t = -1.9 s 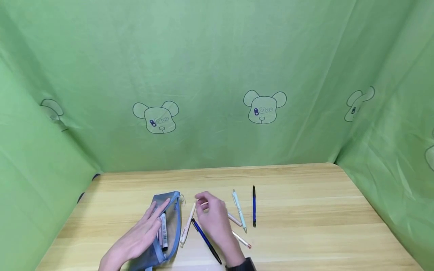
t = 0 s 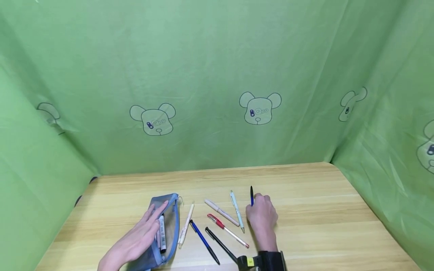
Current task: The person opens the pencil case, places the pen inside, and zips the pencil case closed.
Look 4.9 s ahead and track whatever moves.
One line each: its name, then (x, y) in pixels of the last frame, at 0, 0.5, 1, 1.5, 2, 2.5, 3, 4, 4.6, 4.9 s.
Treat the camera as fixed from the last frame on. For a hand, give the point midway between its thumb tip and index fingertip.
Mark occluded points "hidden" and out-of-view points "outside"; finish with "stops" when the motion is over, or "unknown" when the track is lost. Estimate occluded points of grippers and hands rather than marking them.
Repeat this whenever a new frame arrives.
blue and black pen: (252, 205) (256, 204) (253, 201) (234, 202) (218, 208) (201, 219) (186, 228) (164, 236) hidden hidden
right hand: (255, 202) (258, 199) (254, 197) (235, 200) (218, 206) (202, 216) (187, 226) (164, 226) (174, 217) (189, 207)

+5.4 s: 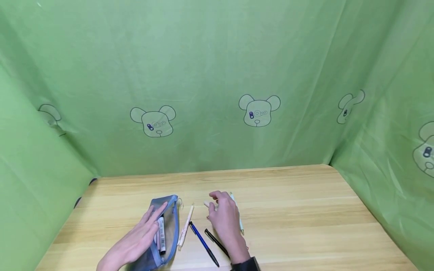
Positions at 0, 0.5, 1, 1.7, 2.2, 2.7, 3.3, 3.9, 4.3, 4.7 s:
light blue pen: (239, 213) (238, 211) (237, 209) (238, 209) (240, 206) (229, 206) (215, 211) (203, 220) (193, 226) (184, 229)
right hand: (211, 199) (227, 198) (236, 202) (239, 207) (239, 200) (229, 200) (214, 206) (203, 216) (194, 222) (185, 225)

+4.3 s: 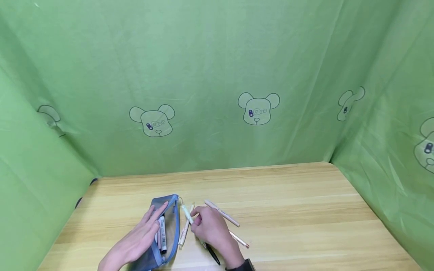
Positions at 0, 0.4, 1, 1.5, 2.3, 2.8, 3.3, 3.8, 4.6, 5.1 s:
light blue pen: (193, 225) (184, 228) (173, 230) hidden hidden hidden hidden hidden hidden hidden
pale pink pen: (222, 213) (222, 213) (222, 213) (222, 213) (222, 213) (222, 213) (220, 210) (221, 211) (219, 206) (207, 210)
right hand: (195, 221) (185, 224) (172, 224) (166, 222) (206, 201) (220, 203) (221, 208) (221, 211) (219, 204) (207, 209)

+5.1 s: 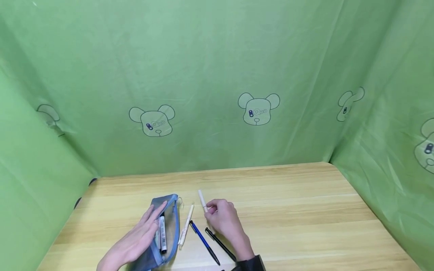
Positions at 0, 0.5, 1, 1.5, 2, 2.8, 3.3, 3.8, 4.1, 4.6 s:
pale pink pen: (207, 211) (197, 219) (187, 227) (177, 231) (164, 235) hidden hidden hidden hidden hidden
red capped pen: (225, 226) (225, 226) (225, 226) (225, 226) (225, 226) (225, 226) (225, 226) (225, 226) (219, 218) (220, 220)
right hand: (207, 210) (198, 218) (188, 225) (177, 226) (163, 229) (189, 211) (209, 211) (219, 219) (222, 222) (224, 224)

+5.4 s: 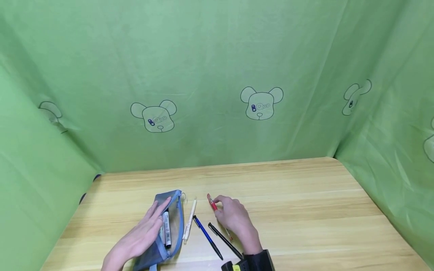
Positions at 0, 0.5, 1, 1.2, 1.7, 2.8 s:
red capped pen: (219, 216) (208, 215) (189, 226) (184, 224) (180, 223) (165, 222)
right hand: (216, 206) (206, 211) (192, 219) (188, 219) (183, 216) (166, 221)

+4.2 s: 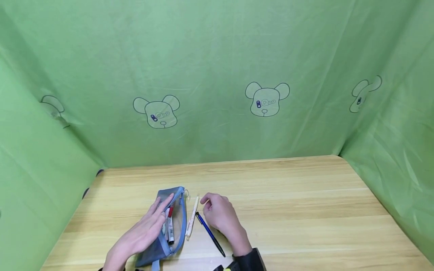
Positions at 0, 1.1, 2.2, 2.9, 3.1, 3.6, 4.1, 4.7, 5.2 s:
black pen: hidden (225, 235) (225, 227) (223, 216) (221, 217) (214, 216) (204, 219) (191, 222) (178, 225)
right hand: (206, 205) (227, 229) (227, 225) (222, 206) (220, 206) (213, 212) (204, 215) (191, 217) (178, 214)

